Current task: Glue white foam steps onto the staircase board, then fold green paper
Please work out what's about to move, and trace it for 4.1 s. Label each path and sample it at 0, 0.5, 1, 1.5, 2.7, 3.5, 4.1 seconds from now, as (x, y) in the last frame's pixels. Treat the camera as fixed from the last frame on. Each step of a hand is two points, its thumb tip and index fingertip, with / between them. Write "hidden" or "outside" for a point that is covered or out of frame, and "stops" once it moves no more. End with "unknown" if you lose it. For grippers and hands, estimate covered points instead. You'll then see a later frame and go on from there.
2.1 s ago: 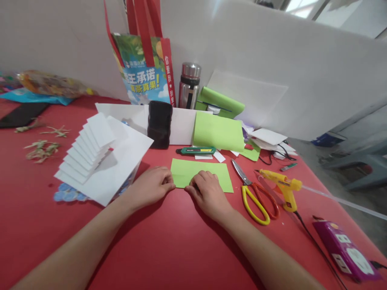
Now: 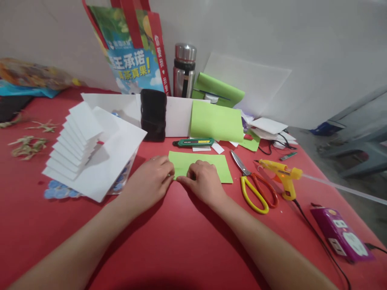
left hand: (170, 173)/(169, 182) (173, 175)/(172, 179) (174, 176)/(174, 181) (178, 178)/(181, 183) (189, 176)/(185, 181) (182, 183)/(196, 182) (182, 185)/(200, 179)
right hand: (178, 177)/(190, 181) (177, 177)/(190, 181) (178, 176)/(190, 181) (181, 174)/(190, 181) (199, 178)/(200, 180) (199, 175)/(203, 179) (205, 176)/(209, 180)

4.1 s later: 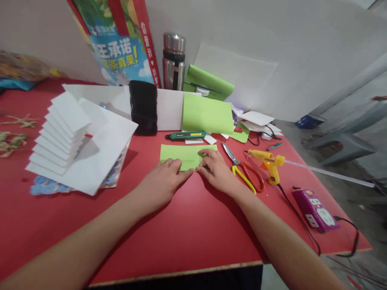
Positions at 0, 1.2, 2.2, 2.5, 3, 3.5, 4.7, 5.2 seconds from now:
left hand: (176, 177)/(193, 170) (172, 177)/(196, 171) (173, 175)/(196, 170) (174, 176)/(196, 170) (175, 176)/(198, 170) (178, 176)/(199, 169) (170, 178)/(187, 174) (153, 180)/(172, 174)
right hand: (197, 167)/(201, 171) (207, 167)/(209, 171) (219, 166)/(219, 168) (220, 166)/(220, 169) (225, 164)/(224, 165) (203, 197)/(197, 177) (204, 197)/(200, 174) (205, 197)/(201, 174)

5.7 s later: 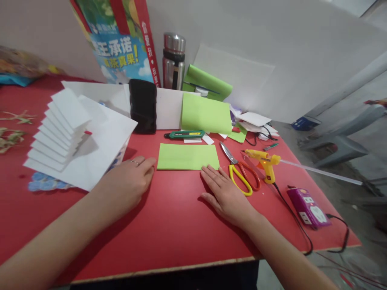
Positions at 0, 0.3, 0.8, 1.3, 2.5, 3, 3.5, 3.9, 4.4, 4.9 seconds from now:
left hand: (143, 176)/(155, 177) (178, 171)/(179, 176) (179, 167)/(179, 173) (178, 167)/(178, 173) (177, 167)/(179, 173) (177, 167)/(180, 174) (175, 170)/(179, 177) (176, 170)/(179, 177) (180, 169)/(177, 173) (180, 169)/(175, 173)
right hand: (202, 193)/(198, 172) (202, 178)/(201, 179) (200, 169)/(199, 172) (200, 168)/(199, 172) (197, 168)/(193, 171) (196, 169)/(193, 173) (195, 170)/(193, 173) (192, 171)/(191, 172) (188, 170)/(193, 172) (185, 168)/(195, 173)

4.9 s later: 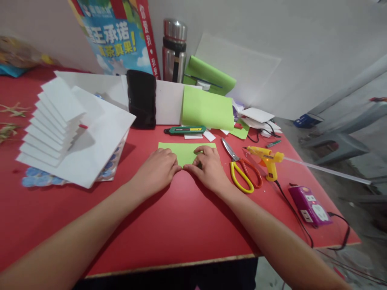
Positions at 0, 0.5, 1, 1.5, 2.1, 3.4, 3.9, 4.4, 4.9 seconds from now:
left hand: (180, 165)/(175, 170) (171, 164)/(165, 171) (166, 165)/(160, 171) (163, 165)/(155, 171) (160, 165)/(154, 167) (169, 179)/(179, 169) (174, 180)/(192, 169) (174, 179)/(191, 168) (172, 179)/(188, 169)
right hand: (185, 165)/(195, 169) (184, 165)/(195, 170) (181, 166)/(196, 171) (180, 166)/(196, 171) (178, 166)/(196, 170) (185, 164)/(196, 169) (199, 167)/(202, 168) (202, 166)/(201, 169) (196, 166)/(195, 169)

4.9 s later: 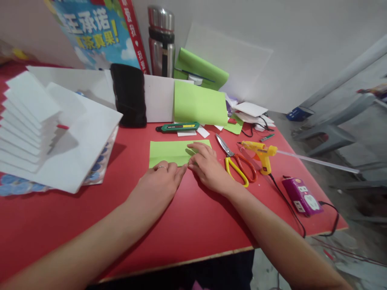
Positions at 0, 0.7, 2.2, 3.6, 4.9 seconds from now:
left hand: (165, 179)/(182, 167) (165, 180)/(181, 168) (170, 181)/(178, 173) (178, 177)/(195, 163) (168, 180)/(175, 176)
right hand: (189, 165)/(188, 167) (190, 165)/(191, 167) (202, 162)/(207, 165) (212, 159)/(214, 163) (208, 179)/(199, 163)

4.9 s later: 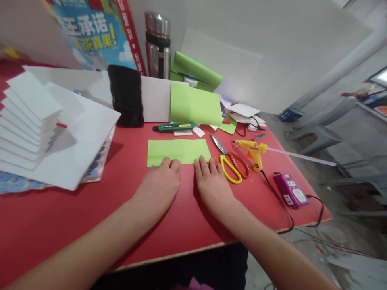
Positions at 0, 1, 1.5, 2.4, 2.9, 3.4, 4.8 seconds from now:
left hand: (166, 177)/(172, 174) (158, 167)/(163, 173) (160, 164)/(161, 169) (155, 163)/(158, 168) (161, 161)/(159, 166) (163, 161)/(160, 165) (167, 167)/(173, 168)
right hand: (204, 176)/(195, 162) (201, 165)/(198, 169) (198, 162)/(198, 165) (195, 162)/(196, 162) (198, 163)/(197, 166) (204, 162)/(194, 164) (200, 162)/(192, 165)

